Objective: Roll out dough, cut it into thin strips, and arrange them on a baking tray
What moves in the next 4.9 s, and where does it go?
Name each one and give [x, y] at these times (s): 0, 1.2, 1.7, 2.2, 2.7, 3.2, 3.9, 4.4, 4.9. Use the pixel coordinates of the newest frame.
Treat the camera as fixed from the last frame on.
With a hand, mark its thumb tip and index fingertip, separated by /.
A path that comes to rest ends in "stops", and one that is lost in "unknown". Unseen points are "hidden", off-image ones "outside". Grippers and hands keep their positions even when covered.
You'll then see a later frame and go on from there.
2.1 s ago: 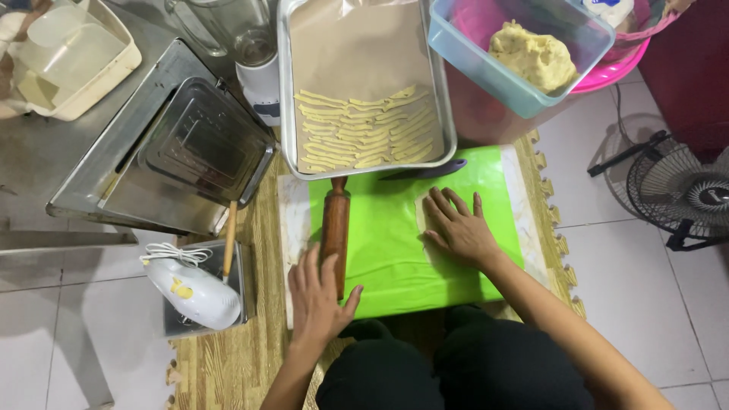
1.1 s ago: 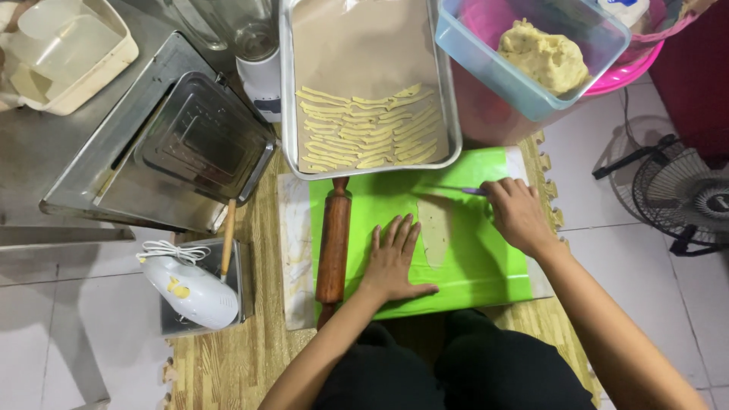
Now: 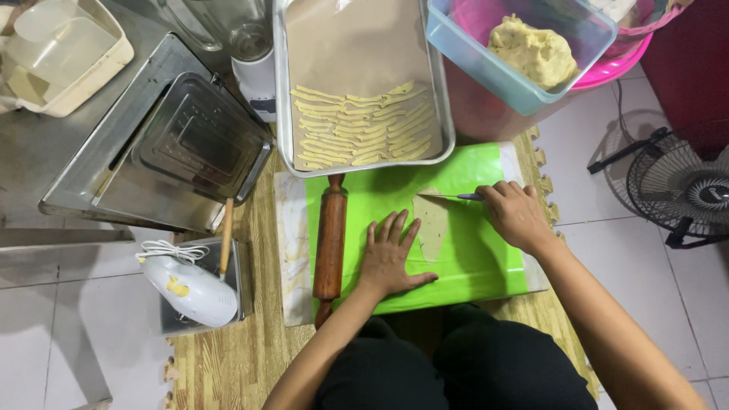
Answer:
purple-handled knife: [465, 197] [471, 198] [459, 201] [477, 201] [496, 201] [460, 205] [491, 207] [470, 211] [462, 210]
right hand: [487, 202]/[480, 193] [493, 201]/[488, 196] [478, 202]/[477, 198] [499, 206]/[495, 198] [518, 208]/[514, 200] [481, 207]/[478, 202] [513, 216]/[509, 206] [492, 215]/[489, 208] [484, 214]/[481, 208]

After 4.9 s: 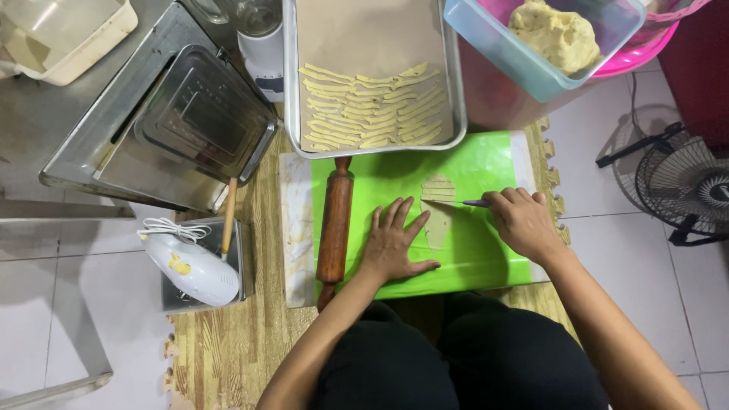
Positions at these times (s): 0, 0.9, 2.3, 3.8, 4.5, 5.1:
purple-handled knife: [469, 203] [476, 209] [475, 216] [466, 221] [504, 229] [467, 230]
left hand: [438, 263]/[428, 213] [435, 262]/[428, 220] [435, 260]/[424, 225] [434, 257]/[421, 228] stops
right hand: [492, 208]/[489, 201] [500, 215]/[494, 208] [499, 224]/[493, 214] [490, 226]/[485, 218] [530, 241]/[522, 226] [493, 236]/[487, 229]

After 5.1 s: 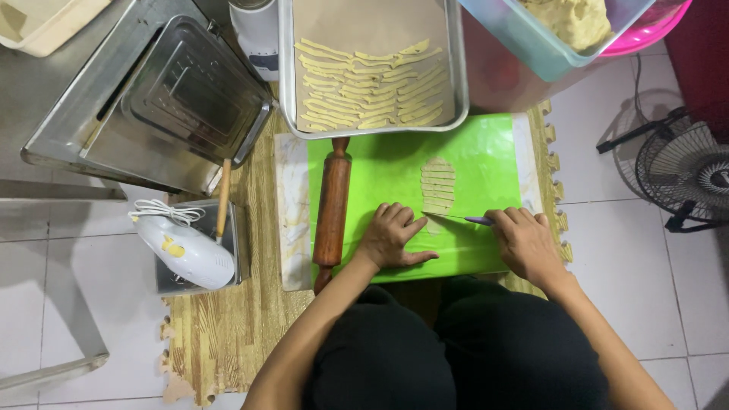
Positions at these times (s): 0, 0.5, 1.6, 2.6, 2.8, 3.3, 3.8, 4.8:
purple-handled knife: [472, 219] [505, 226] [504, 231] [508, 204] stops
short dough strip: [437, 162] [437, 162] [437, 162] [437, 162] [437, 162] [433, 163] [433, 166] [450, 143]
left hand: [436, 251]/[423, 221] [436, 252]/[423, 221] [430, 247]/[412, 218] [429, 249]/[412, 221] [431, 249]/[411, 222] [429, 249]/[410, 225] [429, 247]/[407, 226] [422, 227]/[407, 216]
right hand: [496, 226]/[491, 219] [529, 236]/[522, 225] [529, 242]/[522, 231] [453, 176]/[443, 162] [440, 172]/[432, 162] [436, 169]/[436, 162] [444, 169]/[442, 164] [462, 141]/[454, 116]

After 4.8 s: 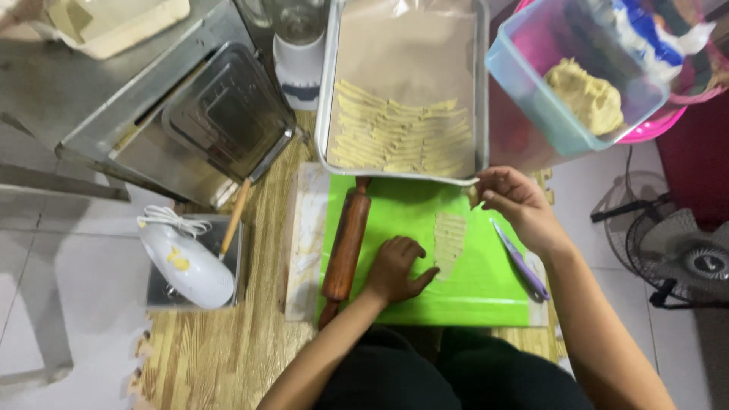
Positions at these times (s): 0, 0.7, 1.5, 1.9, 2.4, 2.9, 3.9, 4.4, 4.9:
short dough strip: [473, 195] [463, 174] [461, 130] [459, 116] [457, 114] [454, 114] [457, 117] [458, 123] [458, 123]
left hand: [436, 270]/[422, 257] [456, 181]/[451, 176] [448, 134]/[454, 124] [448, 145]/[452, 118] [449, 144]/[454, 116] [436, 141]/[444, 124] [439, 149]/[445, 128] [428, 227]/[439, 220] [431, 230]/[439, 226]
right hand: [484, 195]/[478, 171] [466, 189]/[459, 166] [467, 133]/[464, 142] [465, 121]/[470, 124] [459, 117]/[467, 116] [459, 118]/[471, 114] [468, 115]/[481, 112] [481, 203]/[482, 195] [473, 230]/[472, 229]

